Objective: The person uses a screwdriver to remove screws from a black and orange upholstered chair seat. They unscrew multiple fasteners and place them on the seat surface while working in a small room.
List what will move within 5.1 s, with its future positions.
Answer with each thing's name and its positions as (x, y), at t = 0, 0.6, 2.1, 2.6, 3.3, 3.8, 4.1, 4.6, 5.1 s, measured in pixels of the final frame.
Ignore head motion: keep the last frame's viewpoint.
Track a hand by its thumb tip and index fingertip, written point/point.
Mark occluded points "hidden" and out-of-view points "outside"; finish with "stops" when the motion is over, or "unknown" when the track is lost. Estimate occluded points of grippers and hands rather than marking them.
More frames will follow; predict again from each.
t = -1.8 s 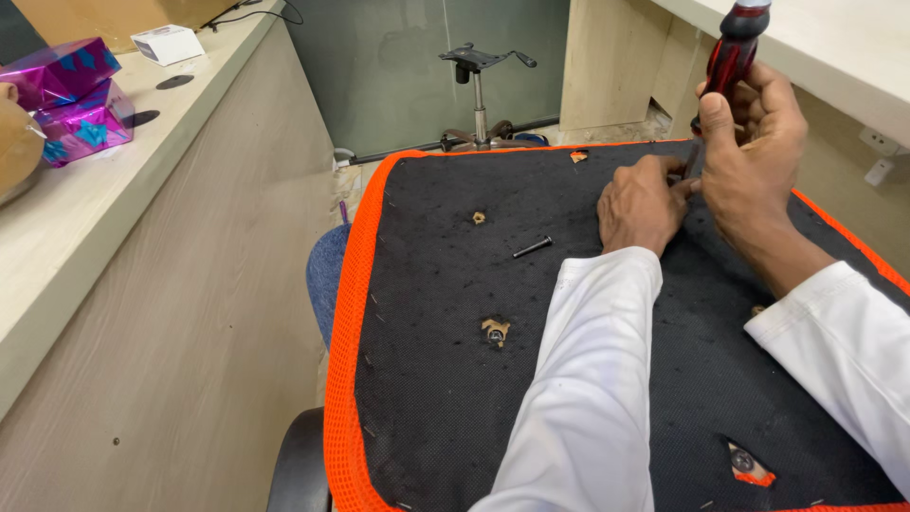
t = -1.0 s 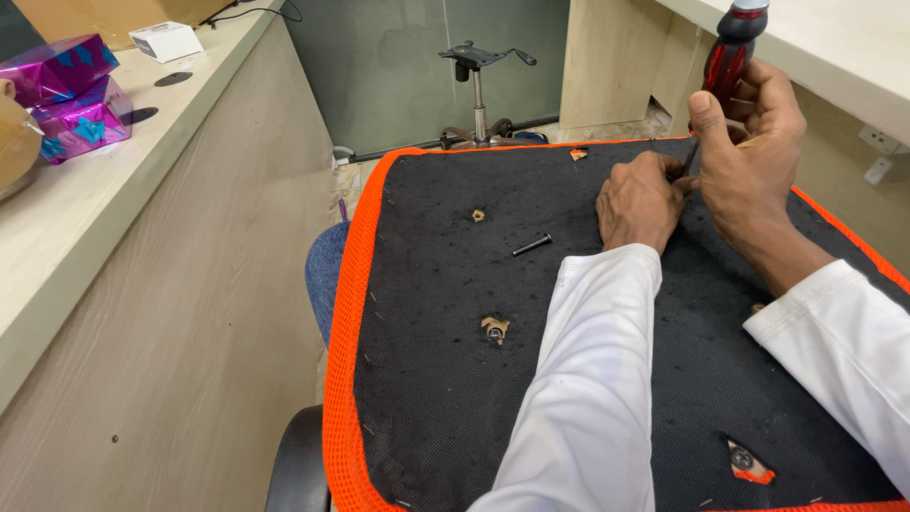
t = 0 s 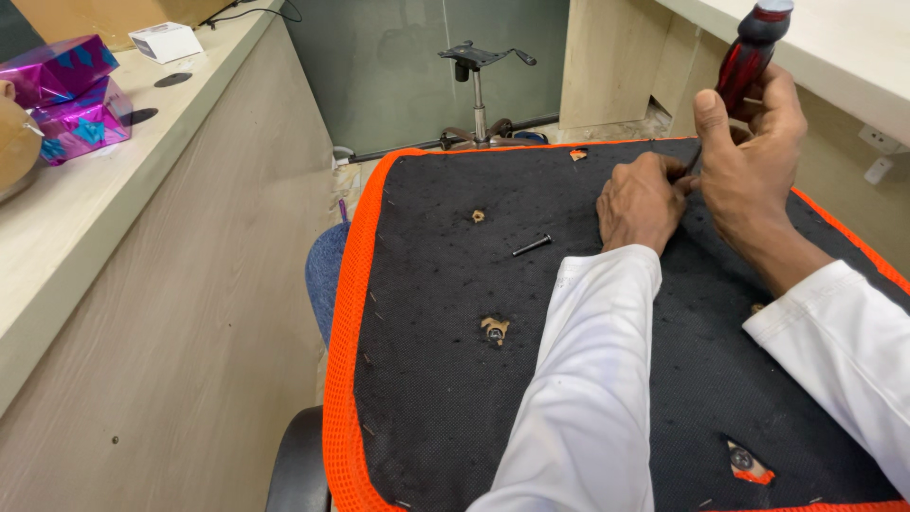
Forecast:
red and black screwdriver: (734, 85) (731, 85) (715, 81) (732, 87) (728, 80) stops
right hand: (700, 98)/(729, 75) (701, 93)/(726, 69) (695, 95)/(720, 66) (699, 100)/(731, 71) (718, 88)/(732, 57) (723, 91)/(735, 61) (703, 95)/(731, 65) (711, 88)/(737, 58) (724, 93)/(737, 68)

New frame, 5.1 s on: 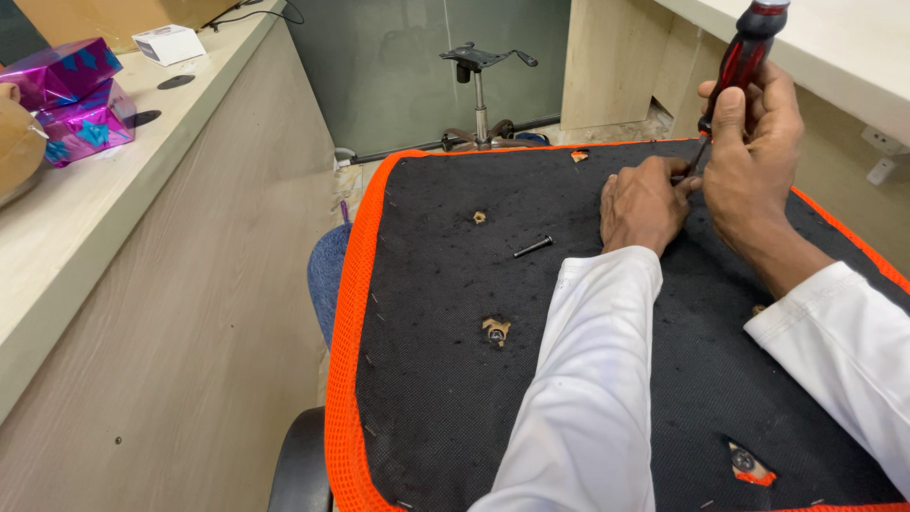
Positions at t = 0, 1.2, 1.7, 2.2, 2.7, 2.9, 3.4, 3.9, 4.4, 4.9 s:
red and black screwdriver: (731, 80) (722, 83) (716, 80) (724, 79) (731, 84) (726, 88) (741, 88) (739, 81) (752, 78) (735, 79)
left hand: (695, 183)/(686, 168) (690, 183)/(687, 164) (694, 180)/(687, 165) (696, 186)/(681, 169) (695, 185)/(687, 175) (692, 179)/(686, 165) (685, 189)/(679, 171) (692, 186)/(681, 170) (675, 146)/(695, 126) (697, 165)/(689, 149)
right hand: (727, 93)/(739, 67) (690, 106)/(729, 65) (706, 105)/(723, 72) (701, 101)/(723, 71) (696, 101)/(720, 79) (690, 109)/(722, 93) (694, 104)/(734, 77) (708, 96)/(725, 77) (743, 100)/(746, 70) (708, 104)/(719, 76)

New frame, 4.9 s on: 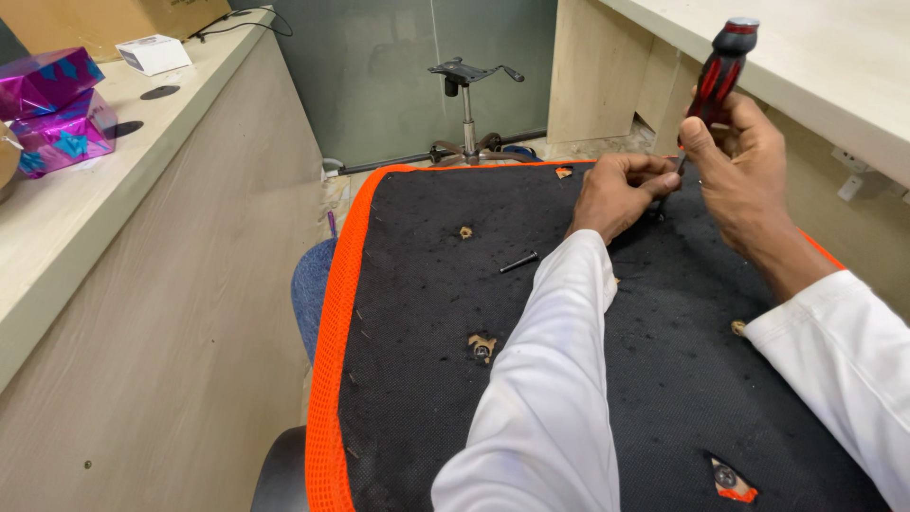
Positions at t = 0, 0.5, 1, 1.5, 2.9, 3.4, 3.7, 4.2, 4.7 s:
red and black screwdriver: (708, 100) (722, 97) (721, 93) (728, 92) (714, 95) (729, 96) stops
left hand: (675, 181)/(668, 164) (677, 191)/(673, 178) (675, 188)/(671, 175) (677, 193)/(672, 177) (676, 193)/(666, 178) (675, 194)/(669, 177) (674, 197)/(668, 184) stops
right hand: (684, 122)/(693, 95) (706, 107)/(713, 84) (721, 103)/(716, 85) (717, 94)/(725, 73) (719, 86)/(734, 58) (741, 98)/(753, 66) (721, 110)/(742, 76) (711, 95)/(738, 71) (717, 100)/(740, 65)

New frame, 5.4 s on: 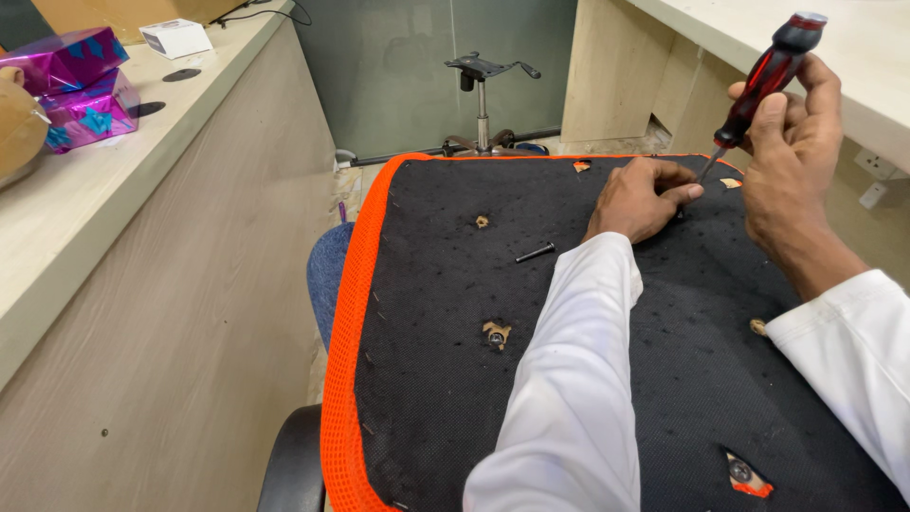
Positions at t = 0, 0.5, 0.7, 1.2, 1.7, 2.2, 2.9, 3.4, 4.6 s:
red and black screwdriver: (759, 91) (761, 90) (763, 91) (765, 91) (759, 89) (771, 89) (785, 92) stops
right hand: (770, 98)/(793, 59) (749, 96)/(790, 55) (761, 97)/(804, 52) (775, 101)/(800, 57) (772, 93)/(801, 54) (781, 98)/(801, 61) (768, 108)/(801, 68) (763, 86)/(783, 66) (756, 94)/(792, 64)

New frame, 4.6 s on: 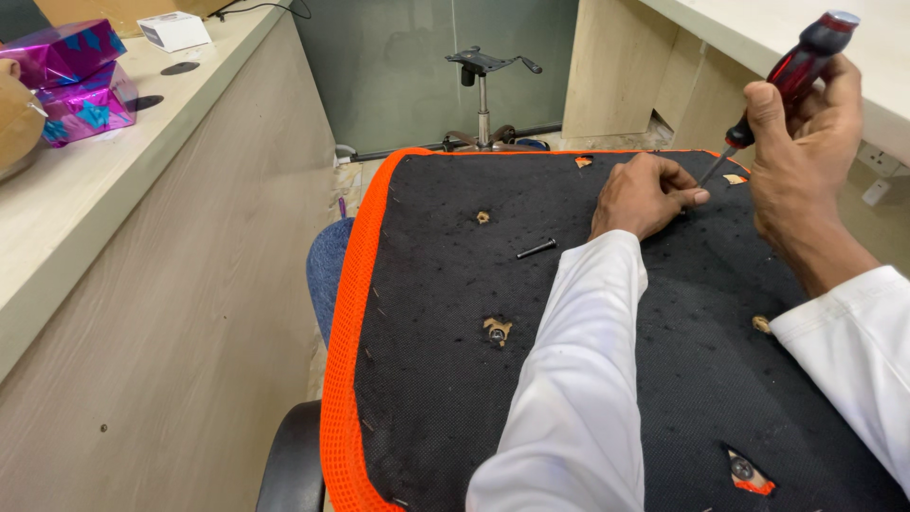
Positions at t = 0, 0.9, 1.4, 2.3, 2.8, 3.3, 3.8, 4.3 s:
right hand: (758, 90)/(794, 60) (759, 99)/(775, 67) (783, 89)/(783, 59) (743, 93)/(773, 61) (751, 87)/(788, 52) (773, 94)/(774, 77) (774, 107)/(790, 77) (774, 104)/(790, 76)

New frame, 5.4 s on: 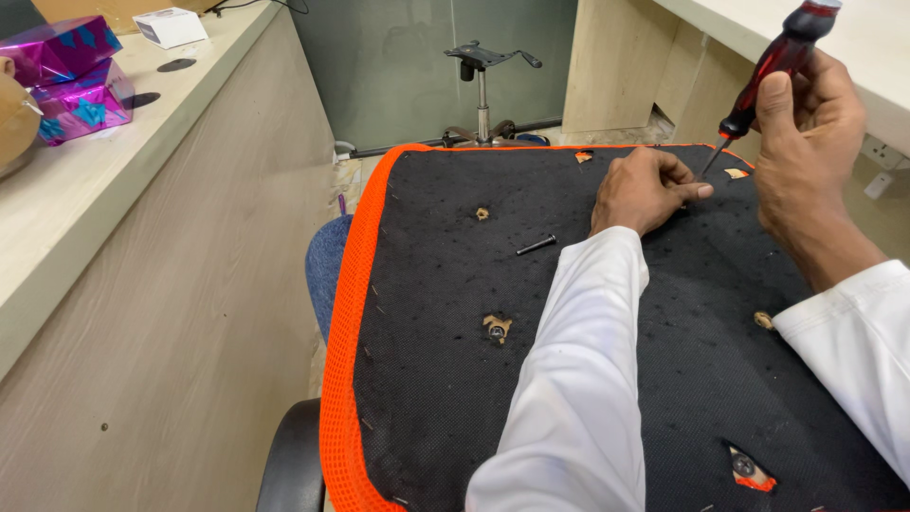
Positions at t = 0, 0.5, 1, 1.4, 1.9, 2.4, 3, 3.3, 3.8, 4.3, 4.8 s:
red and black screwdriver: (766, 75) (768, 76) (775, 77) (774, 77) (785, 77) (775, 77) (761, 76) (765, 78) (759, 82) (752, 81) (755, 89)
right hand: (770, 68)/(775, 57) (776, 76)/(779, 60) (775, 76)/(790, 53) (805, 80)/(802, 48) (811, 83)/(808, 52) (793, 73)/(796, 44) (753, 75)/(778, 45) (757, 74)/(780, 50) (751, 79)/(759, 68) (741, 95)/(785, 65) (731, 104)/(783, 87)

